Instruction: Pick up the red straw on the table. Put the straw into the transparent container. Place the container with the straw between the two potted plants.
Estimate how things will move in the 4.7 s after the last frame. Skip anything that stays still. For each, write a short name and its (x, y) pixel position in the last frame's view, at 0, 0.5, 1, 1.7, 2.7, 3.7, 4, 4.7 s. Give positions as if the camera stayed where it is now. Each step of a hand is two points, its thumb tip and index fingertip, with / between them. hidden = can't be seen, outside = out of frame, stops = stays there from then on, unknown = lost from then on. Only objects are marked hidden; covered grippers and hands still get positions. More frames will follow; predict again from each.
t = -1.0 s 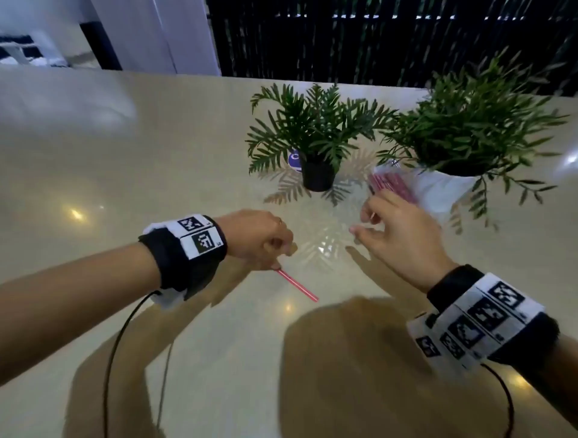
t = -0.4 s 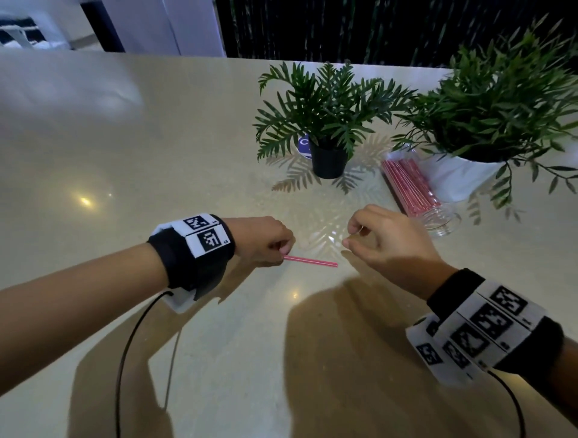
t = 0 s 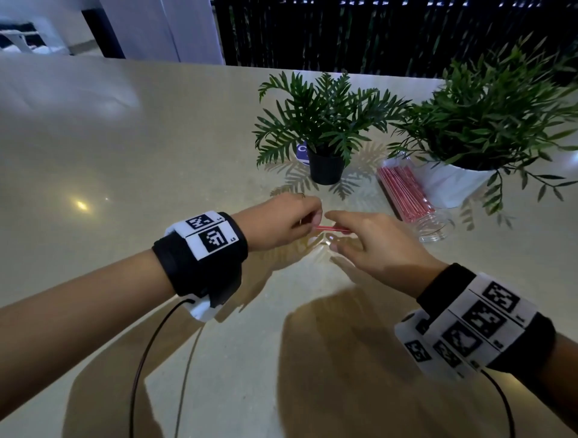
red straw: (333, 229) (354, 215) (457, 206) (476, 207) (502, 183) (425, 167) hidden hidden
transparent container with red straws: (412, 198) (412, 198) (412, 198) (423, 218) (406, 191) (420, 175) (417, 172) (438, 174)
left hand: (314, 223)/(315, 223) (349, 229)/(346, 193) (394, 200)/(407, 174) (403, 228)/(396, 189) (383, 225)/(373, 168) (398, 226)/(381, 157) (394, 223)/(375, 157) (423, 212)/(407, 140)
right hand: (330, 241)/(323, 215) (371, 219)/(378, 230) (478, 210)/(475, 220) (499, 214)/(491, 220) (539, 190)/(523, 186) (460, 149)/(475, 152) (528, 113)/(517, 126) (421, 182)/(446, 141)

